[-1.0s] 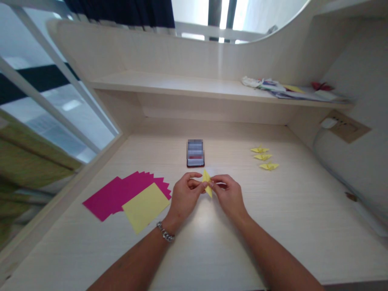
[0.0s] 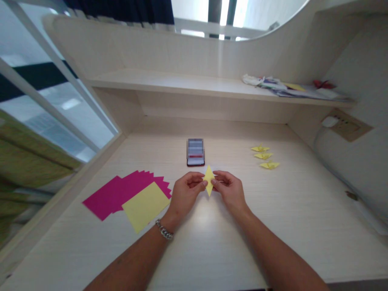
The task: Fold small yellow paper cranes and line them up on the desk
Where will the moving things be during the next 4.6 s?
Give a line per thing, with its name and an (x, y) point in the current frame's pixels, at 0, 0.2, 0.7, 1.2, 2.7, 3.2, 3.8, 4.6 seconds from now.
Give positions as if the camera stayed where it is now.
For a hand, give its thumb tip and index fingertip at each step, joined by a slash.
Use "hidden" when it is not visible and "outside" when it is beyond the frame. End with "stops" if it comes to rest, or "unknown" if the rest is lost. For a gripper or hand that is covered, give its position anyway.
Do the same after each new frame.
yellow folded paper crane: (209, 180) (209, 180) (208, 181) (211, 186) (208, 184) (208, 183) (208, 184) (210, 193)
left hand: (207, 183)/(204, 177) (207, 183)/(204, 176) (207, 184)/(204, 180) (207, 186)/(210, 183) (208, 185)/(203, 180) (208, 184)/(206, 177) (207, 183)/(206, 179) (209, 189)/(210, 188)
right hand: (212, 181)/(213, 174) (211, 181)/(212, 176) (211, 183)/(214, 179) (213, 182)/(214, 182) (212, 184)/(212, 182) (211, 185)/(211, 178) (212, 184)/(211, 180) (211, 190)/(211, 187)

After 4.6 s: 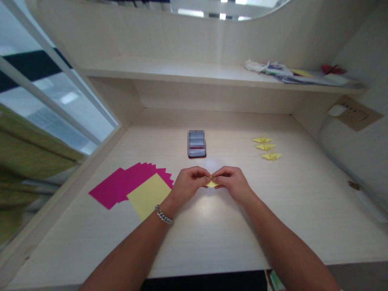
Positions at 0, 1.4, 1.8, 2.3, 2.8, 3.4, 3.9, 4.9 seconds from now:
yellow folded paper crane: (212, 183) (210, 184) (210, 183) (210, 171) (211, 178) (210, 183) stops
left hand: (211, 179)/(211, 178) (211, 179)/(208, 175) (209, 179)/(208, 171) (207, 172)/(208, 166) (208, 174)/(207, 169) (209, 179)/(210, 178) (210, 180)/(209, 178) (209, 180)/(207, 175)
right hand: (213, 180)/(212, 177) (210, 179)/(214, 176) (214, 177)/(215, 174) (212, 172)/(208, 168) (213, 175)/(211, 175) (212, 180)/(211, 176) (213, 178)/(211, 178) (214, 179)/(212, 182)

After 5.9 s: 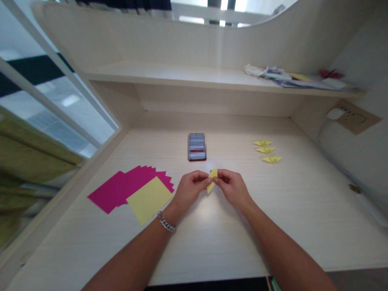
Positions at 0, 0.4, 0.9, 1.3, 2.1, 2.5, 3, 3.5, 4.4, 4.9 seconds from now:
yellow folded paper crane: (212, 180) (209, 173) (210, 176) (210, 176) (211, 179) (212, 184) (212, 185) (213, 185) (208, 173) (212, 175)
left hand: (213, 181)/(212, 179) (210, 178)/(207, 177) (208, 177)/(207, 172) (208, 177)/(206, 171) (211, 181)/(210, 179) (213, 182)/(212, 181) (210, 183)/(212, 182) (211, 183)/(212, 182) (204, 174)/(202, 170) (206, 177)/(207, 172)
right hand: (214, 180)/(210, 175) (212, 178)/(213, 177) (215, 177)/(212, 171) (215, 177)/(212, 172) (213, 180)/(210, 178) (212, 182)/(211, 179) (214, 182)/(212, 179) (214, 182)/(214, 179) (220, 173)/(218, 170) (216, 174)/(214, 172)

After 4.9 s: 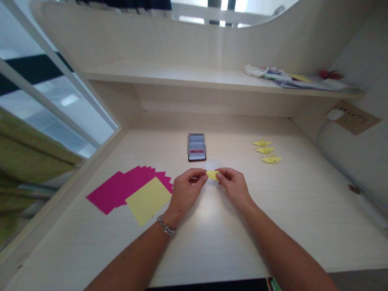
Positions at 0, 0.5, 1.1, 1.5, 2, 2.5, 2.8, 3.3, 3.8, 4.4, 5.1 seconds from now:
yellow folded paper crane: (212, 175) (211, 184) (212, 188) (213, 186) (212, 185) (212, 189) (212, 191) (213, 175) (212, 171) (212, 172) (216, 168)
left hand: (206, 177)/(207, 172) (211, 181)/(211, 180) (209, 185)/(212, 184) (211, 184)/(210, 182) (211, 185)/(210, 182) (210, 184)/(207, 180) (209, 186)/(207, 180) (213, 181)/(212, 180) (210, 178)/(210, 178) (209, 178)/(211, 175) (214, 182)/(218, 177)
right hand: (216, 175)/(214, 173) (212, 182)/(211, 182) (214, 185)/(212, 183) (214, 184)/(212, 182) (215, 185)/(212, 184) (213, 186)/(213, 188) (212, 187)/(212, 190) (218, 175)/(217, 174) (215, 176)/(215, 175) (215, 178)/(212, 174) (216, 172)/(216, 172)

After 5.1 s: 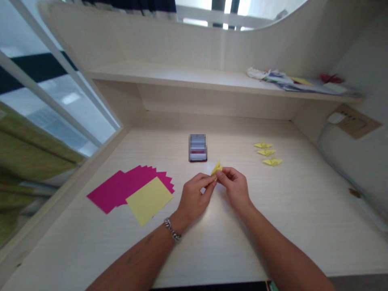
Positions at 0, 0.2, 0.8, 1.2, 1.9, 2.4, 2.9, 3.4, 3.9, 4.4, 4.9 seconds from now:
yellow folded paper crane: (217, 169) (216, 172) (214, 174) (212, 179) (212, 182) (212, 184) (212, 185) (214, 187) (216, 190) (214, 179) (215, 179)
left hand: (216, 183)/(220, 179) (214, 181)/(212, 176) (211, 179)/(214, 176) (210, 178)/(209, 174) (211, 179)/(212, 178) (214, 180)/(213, 181) (214, 181)/(214, 182) (216, 186)/(216, 187) (218, 189)/(216, 193) (214, 181)/(213, 184) (216, 181)/(214, 183)
right hand: (217, 174)/(217, 173) (217, 174)/(218, 174) (214, 176)/(214, 175) (213, 178)/(211, 177) (214, 178)/(213, 179) (214, 176)/(214, 177) (215, 176)/(214, 176) (220, 182)/(219, 177) (222, 188)/(224, 185) (223, 174)/(222, 171) (217, 178)/(215, 180)

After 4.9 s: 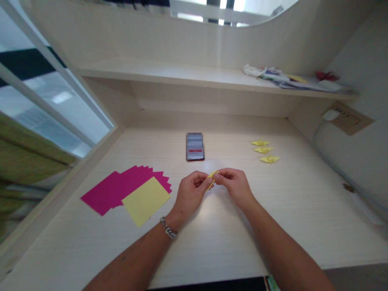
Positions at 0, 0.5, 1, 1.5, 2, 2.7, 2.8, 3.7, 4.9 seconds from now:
left hand: (213, 179)/(212, 181) (213, 180)/(212, 181) (214, 179)/(213, 182) (217, 181)/(215, 184) (215, 184)/(213, 184) (206, 174)/(200, 165) (209, 177)/(201, 168) (211, 182)/(209, 177) (211, 181)/(210, 180)
right hand: (215, 177)/(213, 179) (217, 173)/(214, 176) (215, 174)/(212, 175) (217, 172)/(212, 179) (219, 168)/(217, 176) (210, 182)/(210, 180) (212, 177)/(213, 177) (213, 180)/(213, 178) (213, 181)/(214, 179)

